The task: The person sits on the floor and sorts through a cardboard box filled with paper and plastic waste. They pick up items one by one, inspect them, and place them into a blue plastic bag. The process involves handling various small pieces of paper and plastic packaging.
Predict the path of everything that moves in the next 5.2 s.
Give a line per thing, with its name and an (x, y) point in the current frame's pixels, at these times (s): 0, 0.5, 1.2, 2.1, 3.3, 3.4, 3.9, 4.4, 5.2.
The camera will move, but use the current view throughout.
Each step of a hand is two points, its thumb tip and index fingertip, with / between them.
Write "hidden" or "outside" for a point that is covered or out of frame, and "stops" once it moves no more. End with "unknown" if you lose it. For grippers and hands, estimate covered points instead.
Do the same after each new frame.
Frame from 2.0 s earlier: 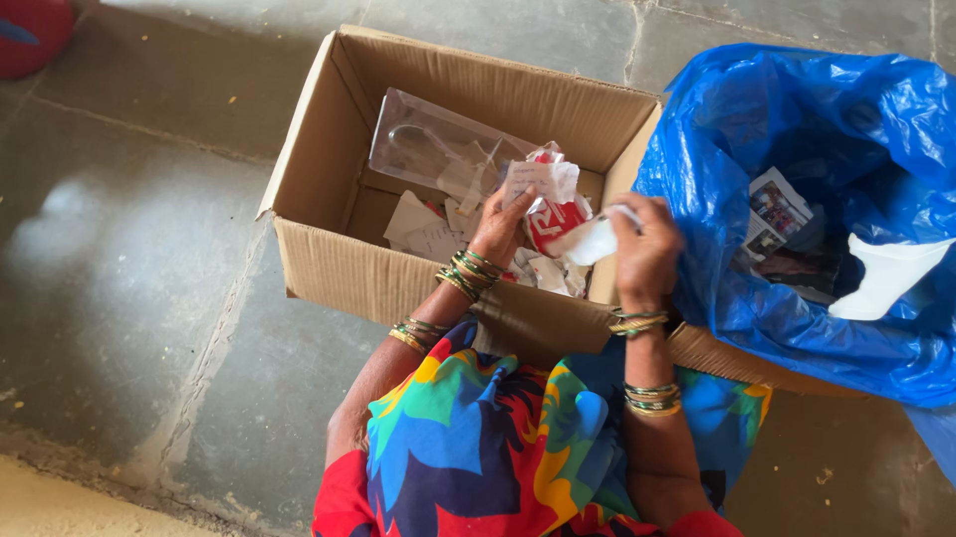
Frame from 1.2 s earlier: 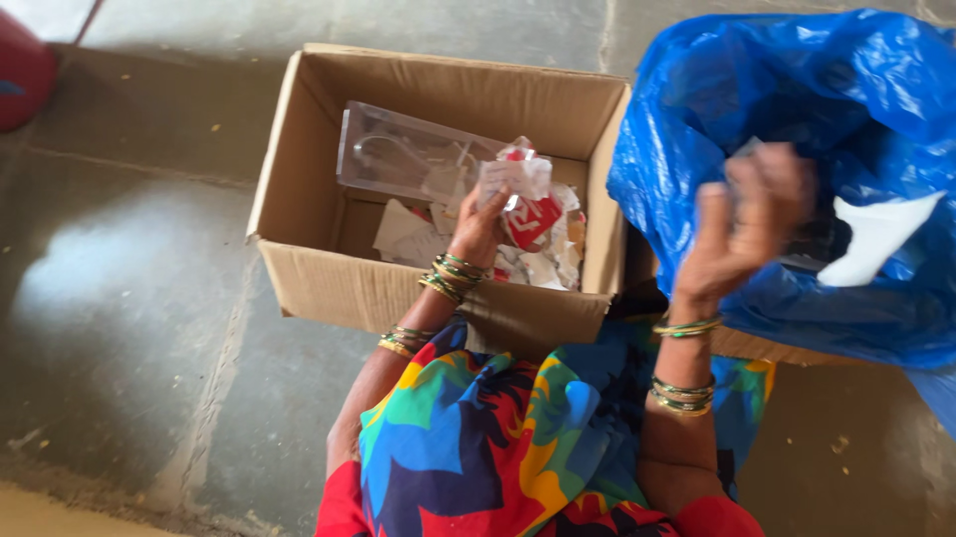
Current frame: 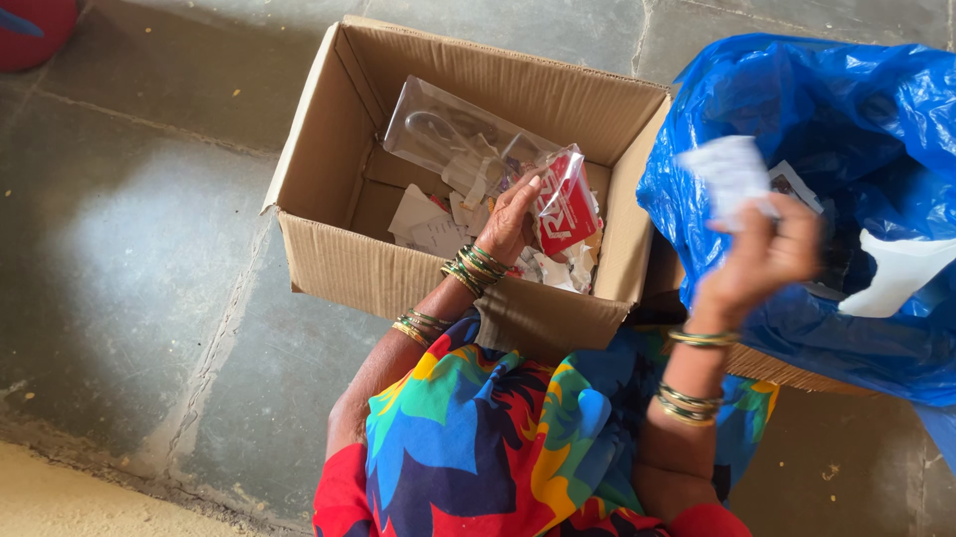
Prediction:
clear plastic blister tray: (466, 145) (495, 141) (579, 111) (815, 167) stops
bunch of paper and wrapper scraps: (557, 265) (557, 265) (557, 265) (557, 265) (557, 265) (557, 265) (557, 265) (513, 247) (445, 217)
left hand: (532, 180)/(555, 167) (559, 200)/(575, 183) (575, 230)/(580, 192) (549, 197)/(563, 178) (518, 206)/(507, 185) (496, 219)/(487, 198) (480, 250)/(476, 229) (490, 255)/(484, 226) (488, 248)/(476, 226)
right hand: (755, 209)/(762, 203) (704, 201)/(712, 192) (676, 202)/(692, 187) (700, 218)/(715, 199) (747, 216)/(767, 196) (655, 209)/(671, 184) (530, 194)/(539, 151) (532, 270)/(549, 255) (532, 237)/(532, 219)

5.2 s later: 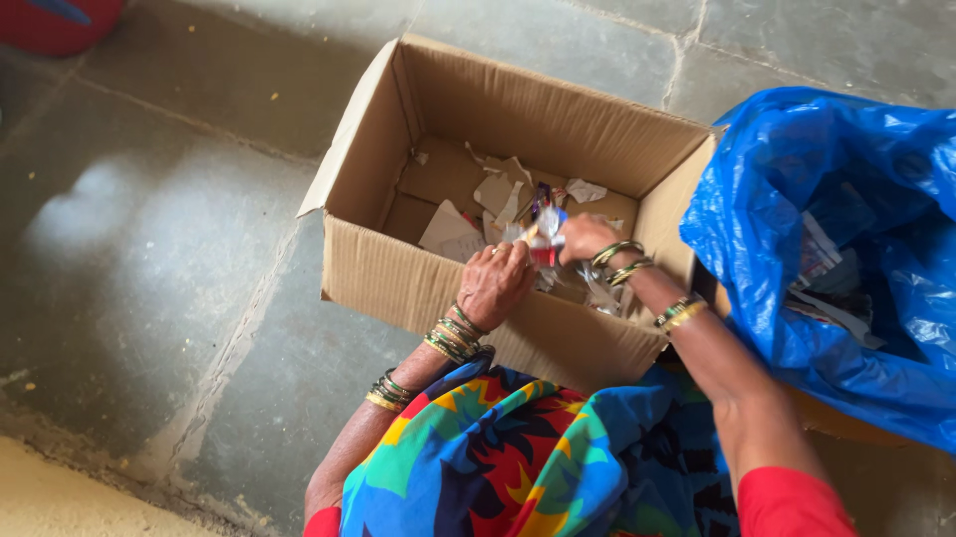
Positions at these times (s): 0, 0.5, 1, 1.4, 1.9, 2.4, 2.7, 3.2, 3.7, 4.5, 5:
bunch of paper and wrapper scraps: (547, 234) (636, 223) (590, 211) (586, 209) (580, 209) (579, 218) (583, 218) (583, 220) (591, 215) (567, 221) (564, 233)
crumpled white paper: hidden hidden (594, 215) (594, 219) (651, 229) (611, 261) (571, 240) hidden hidden (600, 230) (598, 236)
red and yellow Mega Saver Pack piece: hidden (624, 196) (576, 183) (571, 184) (570, 189) (571, 192) (588, 189) (603, 193) (610, 194) stops
torn brown cardboard piece: hidden hidden hidden hidden hidden (635, 221) (547, 218) (563, 217) (573, 211) stops
left hand: (532, 270)/(523, 247) (589, 246)/(581, 203) (559, 222)/(542, 184) (546, 221)/(531, 187) (543, 223)/(530, 191) (546, 228)/(542, 194) (536, 207)/(540, 189) (538, 205)/(553, 192) (553, 214)/(559, 194) (568, 213)/(564, 191) (565, 208)/(556, 189)
right hand: (562, 263)/(562, 245) (605, 234)/(631, 202) (564, 263)/(562, 235) (572, 263)/(582, 245) (656, 241)/(671, 223) (605, 292)/(607, 287) (585, 255)/(586, 256) (581, 237)/(578, 236) (582, 239)/(579, 233) (590, 236)/(604, 222) (603, 254)/(613, 247)

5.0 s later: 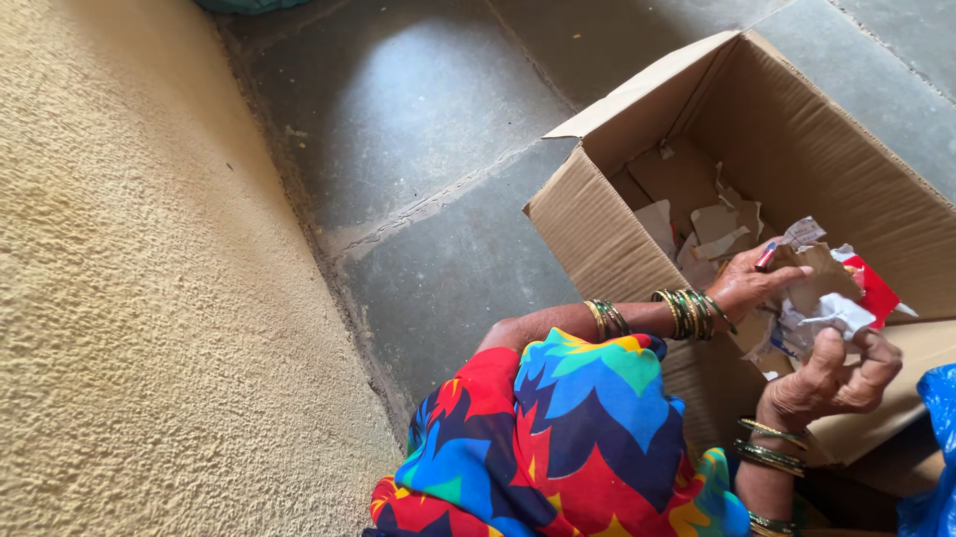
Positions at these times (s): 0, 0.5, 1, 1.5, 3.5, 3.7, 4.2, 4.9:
bunch of paper and wrapper scraps: (814, 286) (817, 293) (805, 283) (797, 295) (785, 286) (783, 282) (812, 299) (794, 287)
crumpled white paper: (839, 316) (839, 340) (839, 321) (849, 338) hidden hidden hidden hidden
red and yellow Mega Saver Pack piece: (872, 292) (874, 304) (858, 286) (867, 292) (852, 279) (851, 276) (878, 298) (855, 286)
torn brown cardboard piece: (819, 279) (820, 287) (806, 277) (807, 282) (795, 267) (792, 265) (816, 283) (796, 276)
white receipt strip: hidden hidden hidden (793, 341) (768, 323) (769, 322) (812, 333) outside
small white paper scrap: hidden hidden hidden hidden (821, 315) (819, 311) (845, 328) (824, 319)
left hand: (805, 273)/(806, 252) (808, 280)/(812, 258) (791, 269)/(790, 254) (792, 270)/(799, 257) (774, 254)/(777, 247) (775, 254)/(778, 248) (797, 272)/(803, 267) (775, 262)/(780, 258)
right hand: (832, 335)/(847, 338) (855, 346)/(866, 348) (842, 326)/(869, 320) (863, 349)/(871, 353) unknown

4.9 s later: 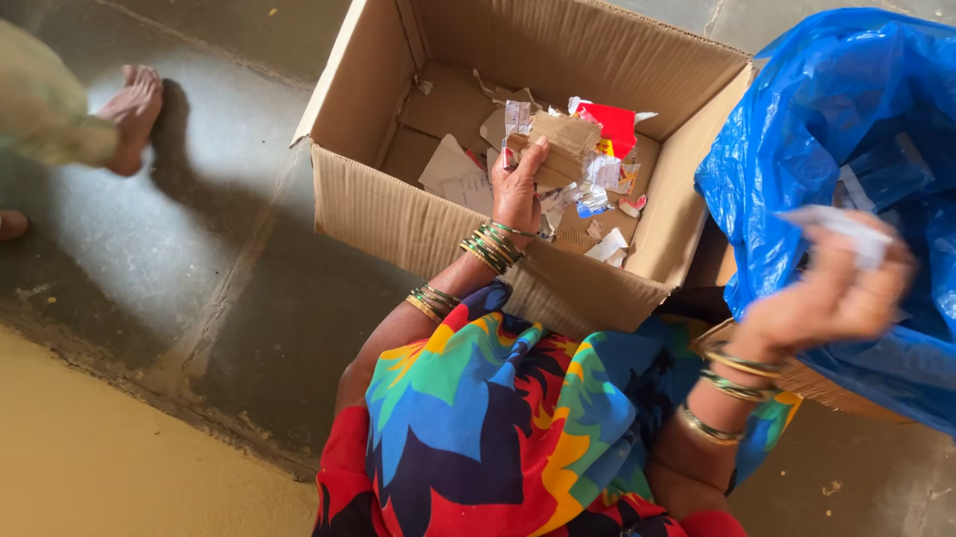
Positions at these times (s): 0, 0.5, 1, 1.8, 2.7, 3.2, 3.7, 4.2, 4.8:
red and yellow Mega Saver Pack piece: (608, 128) (610, 134) (622, 139) (620, 139) (625, 151) (632, 161) (674, 149) (756, 166) hidden
torn brown cardboard piece: (563, 146) (559, 150) (569, 155) (567, 156) (573, 157) (582, 164) (570, 155) stops
white receipt strip: (841, 233) (894, 226) stops
small white paper scrap: (603, 170) (601, 178) (609, 181) (608, 180) (927, 247) hidden hidden hidden hidden
left hand: (540, 145)/(544, 137) (540, 149)/(541, 137) (552, 152)/(551, 128) (548, 151)/(548, 133) (553, 151)/(556, 137) (559, 156)/(563, 149) (546, 151)/(548, 138) stops
right hand: (838, 236)/(848, 222) (646, 203)/(660, 194) (608, 187)/(621, 189) (619, 190)/(628, 193) (918, 249)/outside (652, 176)/(671, 157) (706, 172)/(729, 151) (793, 205)/(813, 195) (663, 206)/(677, 187)

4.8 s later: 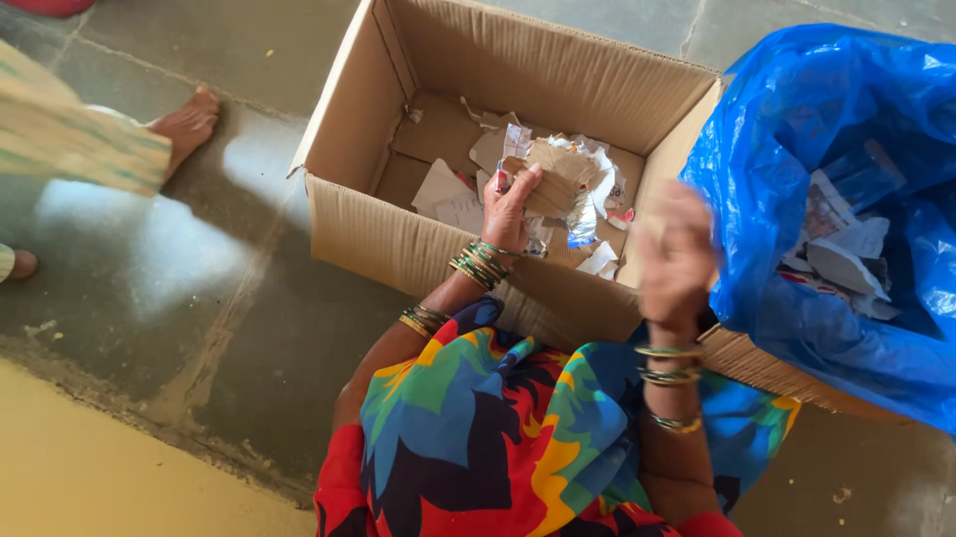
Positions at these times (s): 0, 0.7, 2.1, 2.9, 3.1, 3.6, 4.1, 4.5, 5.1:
torn brown cardboard piece: (559, 178) (562, 180) (573, 193) (837, 254) (847, 277) stops
torn white card scrap: hidden hidden hidden (609, 197) (605, 195) (618, 190) (642, 188) (635, 184) hidden
silver foil wrapper: hidden hidden hidden (577, 240) (573, 239) (582, 231) (596, 207) (592, 211) (637, 197)
left hand: (534, 171)/(537, 164) (536, 176)/(542, 175) (558, 186)/(555, 154) (549, 184)/(545, 151) (545, 182)/(541, 150) (550, 181)/(545, 147) (545, 179)/(539, 145) (542, 176)/(535, 143) (537, 176)/(529, 144)
right hand: (646, 223)/(659, 205) (556, 227)/(578, 177) (566, 204)/(578, 177) (874, 244)/outside (731, 208)/(740, 203) (624, 208)/(633, 211) (657, 200)/(665, 195) (598, 213)/(612, 205) (656, 201)/(659, 209)

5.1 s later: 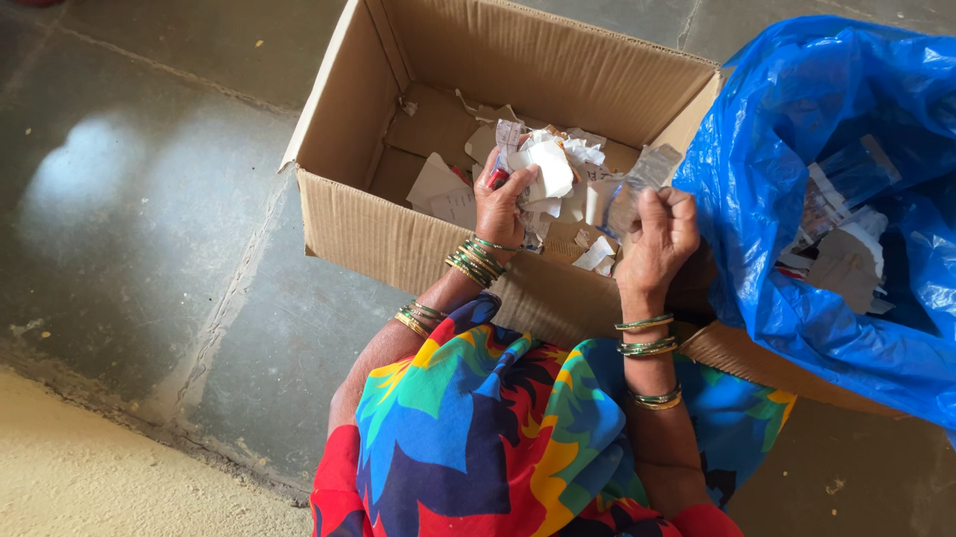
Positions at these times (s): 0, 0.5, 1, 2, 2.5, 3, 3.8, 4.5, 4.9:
bunch of paper and wrapper scraps: (541, 169) (539, 172) (539, 174) (556, 183) (564, 184) (559, 180) (551, 175) (554, 175) (563, 174)
silver foil wrapper: (633, 191) (589, 167) (586, 167) (582, 168) (783, 167) hidden hidden hidden hidden
large torn white paper piece: hidden hidden hidden hidden (604, 182) (595, 180) (623, 178) (883, 242) (883, 242)
left hand: (533, 171)/(524, 139) (544, 176)/(549, 148) (556, 188)/(552, 152) (563, 198)/(561, 157) (559, 200)/(559, 161) (552, 196)/(551, 158) (543, 182)/(542, 151) stops
right hand: (652, 194)/(656, 203) (597, 175)/(603, 177) (594, 173)/(599, 175) (574, 169)/(592, 144) (832, 178)/(833, 179) (710, 197)/(730, 176) (638, 192)/(635, 194) (735, 203)/(760, 185) (582, 206)/(595, 205)

